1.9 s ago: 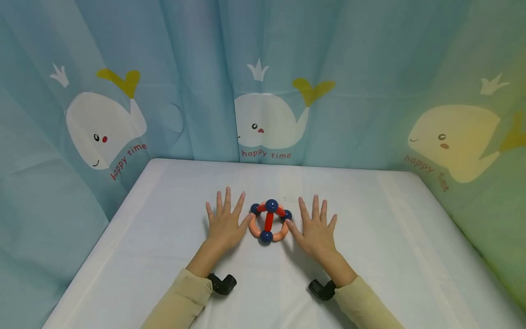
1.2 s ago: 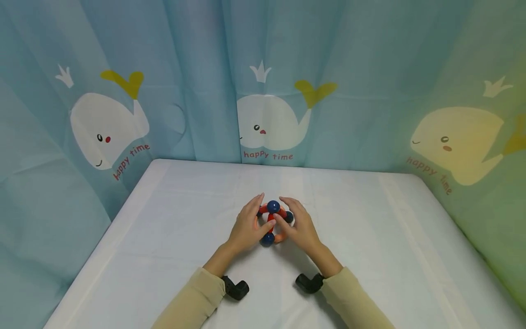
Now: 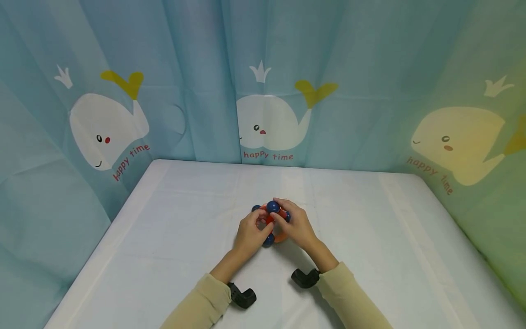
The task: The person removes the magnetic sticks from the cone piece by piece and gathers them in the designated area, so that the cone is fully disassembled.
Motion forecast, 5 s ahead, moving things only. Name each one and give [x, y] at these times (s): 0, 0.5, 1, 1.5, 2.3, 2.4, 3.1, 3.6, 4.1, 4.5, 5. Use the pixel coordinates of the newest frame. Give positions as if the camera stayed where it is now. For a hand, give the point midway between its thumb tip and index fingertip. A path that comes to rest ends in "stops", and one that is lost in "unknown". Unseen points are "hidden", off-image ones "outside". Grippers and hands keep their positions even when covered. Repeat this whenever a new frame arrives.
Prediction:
blue magnetic ball: [273, 207] [275, 204] [277, 208] [279, 211] [277, 215] [278, 215] [278, 215] [279, 216] [281, 216] [279, 217] [284, 213]
blue magnetic ball: [269, 240] [269, 239] [263, 238] [257, 231] [256, 230] [256, 230] hidden hidden [254, 217] [256, 215] [257, 213]
blue magnetic ball: [256, 209] [259, 207] [268, 208] hidden hidden hidden [286, 215] [287, 217] [290, 220] [290, 221] [287, 225]
blue magnetic ball: [288, 217] [289, 216] [289, 228] [288, 241] [285, 246] [285, 246] [285, 246] [284, 248] [270, 247] [267, 246] [264, 244]
short red magnetic stick: [270, 220] [270, 220] [268, 221] [261, 217] [259, 218] [260, 217] [260, 217] [260, 216] [260, 209] [261, 206] [262, 204]
short red magnetic stick: [283, 213] [284, 211] [284, 221] [285, 231] [282, 232] [282, 232] [283, 232] [282, 232] [275, 230] [273, 229] [271, 227]
curved peach magnetic stick: [281, 238] [281, 237] [279, 242] [270, 245] [268, 248] [268, 248] [268, 248] [273, 251] hidden hidden hidden
curved peach magnetic stick: hidden hidden hidden hidden [292, 233] [292, 233] [292, 233] [293, 236] [286, 241] [283, 241] [281, 240]
left hand: [282, 219] [282, 220] [280, 221] [273, 216] [271, 211] [271, 209] [292, 229] [295, 231] [290, 231] [287, 231] [285, 229]
right hand: [281, 208] [284, 206] [287, 209] [288, 213] [294, 211] [295, 209] [291, 214] [289, 216] [289, 218] [289, 219] [293, 213]

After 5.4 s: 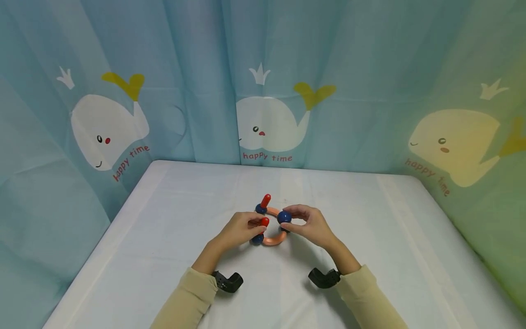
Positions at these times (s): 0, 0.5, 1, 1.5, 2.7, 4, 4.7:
blue magnetic ball: [284, 218] [281, 219] [281, 218] [281, 216] [300, 196] stops
left hand: [277, 225] [272, 219] [286, 214] [294, 228] [296, 219] [296, 220] [271, 225]
right hand: [293, 218] [289, 220] [290, 219] [292, 217] [309, 196] [313, 198] [304, 208]

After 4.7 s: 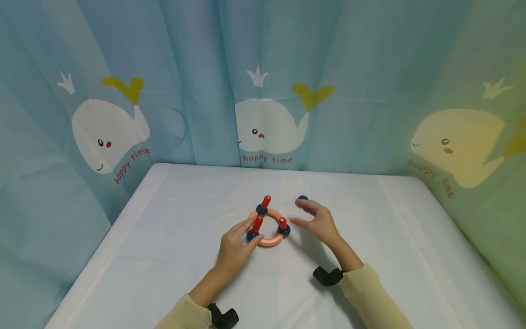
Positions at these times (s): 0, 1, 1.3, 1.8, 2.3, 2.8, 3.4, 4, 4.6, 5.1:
short red magnetic stick: [257, 224] [258, 223] [258, 222] [256, 221] [279, 218] [302, 218] [305, 222] stops
left hand: [270, 227] [265, 233] [265, 233] [264, 233] [265, 235] stops
right hand: [304, 210] [267, 226] [263, 227] [262, 225] [285, 223] [310, 221] [313, 229] [313, 230] [314, 229] [314, 217]

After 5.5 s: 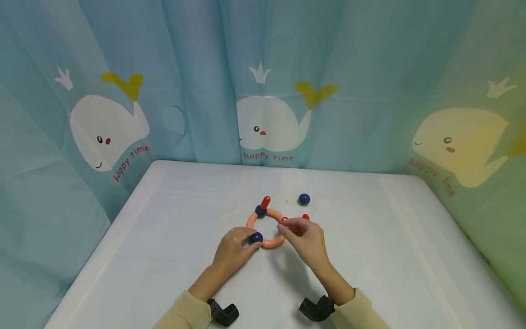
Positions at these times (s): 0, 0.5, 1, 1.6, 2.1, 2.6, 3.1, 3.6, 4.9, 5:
blue magnetic ball: [261, 211] [256, 210] [255, 216] [253, 219] stops
blue magnetic ball: [256, 238] [253, 236] [261, 244] [263, 246] stops
short red magnetic stick: [265, 203] [260, 201] [259, 206] [257, 210] [257, 210] [258, 209] [258, 207] [264, 213] [315, 219] [316, 219]
curved peach magnetic stick: [251, 220] [247, 219] [248, 227] [249, 229] [250, 240] stops
left hand: [269, 238] [267, 237] [275, 245] [273, 245] [260, 217] [264, 217] stops
right hand: [290, 227] [277, 236] [280, 234] [276, 230] [266, 218] [264, 210] [265, 210] [271, 217] [325, 221] [325, 221]

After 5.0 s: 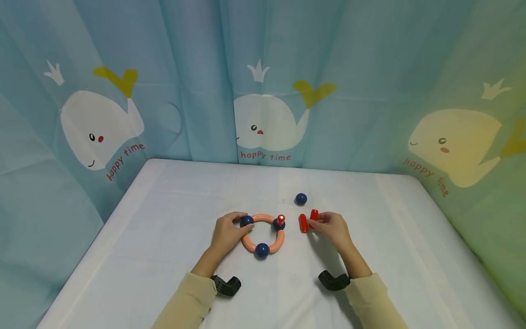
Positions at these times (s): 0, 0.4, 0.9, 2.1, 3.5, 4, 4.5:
short red magnetic stick: [280, 220] [280, 220] [280, 220] [281, 220] [309, 216] [322, 216] [323, 219]
left hand: [261, 221] [261, 221] [261, 220] [292, 223] stops
right hand: [323, 221] [323, 225] [321, 225] [289, 222] [316, 219] [332, 221] [332, 225]

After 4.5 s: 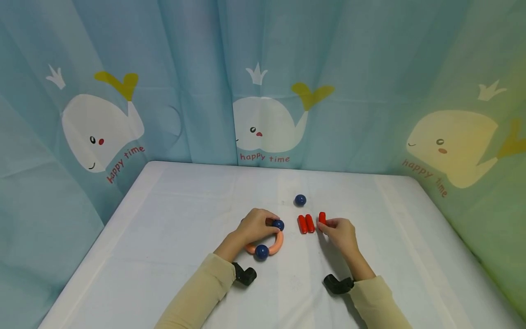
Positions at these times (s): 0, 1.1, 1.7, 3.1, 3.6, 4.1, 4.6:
blue magnetic ball: [278, 225] [278, 225] [278, 225] [280, 231] [280, 230] [284, 222] [301, 202]
curved peach magnetic stick: [250, 249] [250, 249] [250, 249] [247, 250] [240, 237] stops
left hand: [290, 225] [289, 226] [278, 219] [280, 222] [288, 255] stops
right hand: [331, 226] [328, 222] [286, 223] [289, 228] [289, 229] [293, 221] [314, 201]

